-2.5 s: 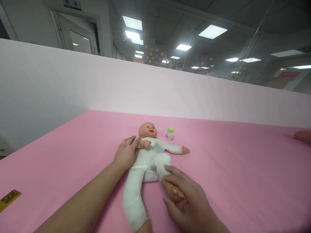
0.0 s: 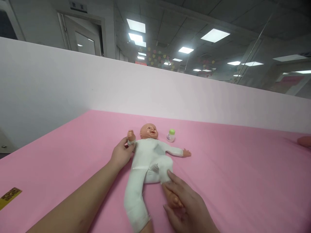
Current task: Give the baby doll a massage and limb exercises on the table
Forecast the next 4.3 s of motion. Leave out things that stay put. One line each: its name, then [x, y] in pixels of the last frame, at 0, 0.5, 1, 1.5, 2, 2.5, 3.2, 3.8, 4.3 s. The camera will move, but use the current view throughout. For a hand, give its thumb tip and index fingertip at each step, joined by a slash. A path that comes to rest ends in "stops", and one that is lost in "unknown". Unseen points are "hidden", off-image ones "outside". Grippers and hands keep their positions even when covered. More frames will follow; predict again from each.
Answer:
left hand: [134, 144]/[134, 139] [127, 141]/[125, 140] [138, 149]/[141, 140] [137, 150]/[142, 141] [124, 143]/[122, 140] [128, 140]/[124, 138] [139, 150]/[142, 139] unknown

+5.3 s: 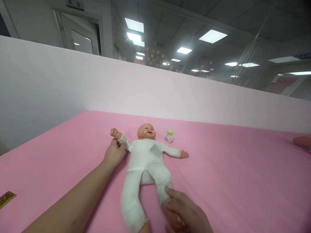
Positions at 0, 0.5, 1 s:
left hand: [127, 143]/[124, 140] [110, 141]/[101, 137] [109, 143]/[110, 142]

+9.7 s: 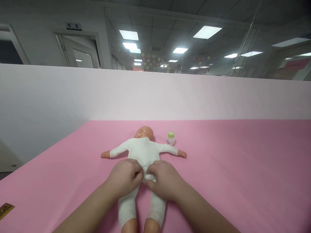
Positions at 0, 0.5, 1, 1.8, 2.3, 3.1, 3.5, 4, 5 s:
baby doll in white outfit: [144, 162] [144, 162] [144, 163] [144, 165] [145, 165] [145, 168] [146, 172] stops
left hand: [139, 172]/[135, 180] [140, 163]/[139, 171] [140, 165]/[136, 174] [138, 165]/[141, 167] [138, 166]/[142, 154] [139, 171]/[143, 154] [143, 161]/[144, 156] [142, 164]/[145, 151] [132, 154]/[128, 164]
right hand: [148, 181]/[151, 181] [150, 168]/[147, 169] [151, 169]/[147, 172] [152, 167]/[147, 163] [151, 165]/[149, 156] [151, 171]/[149, 155] [148, 163]/[149, 155] [147, 167]/[147, 153] [153, 157]/[157, 151]

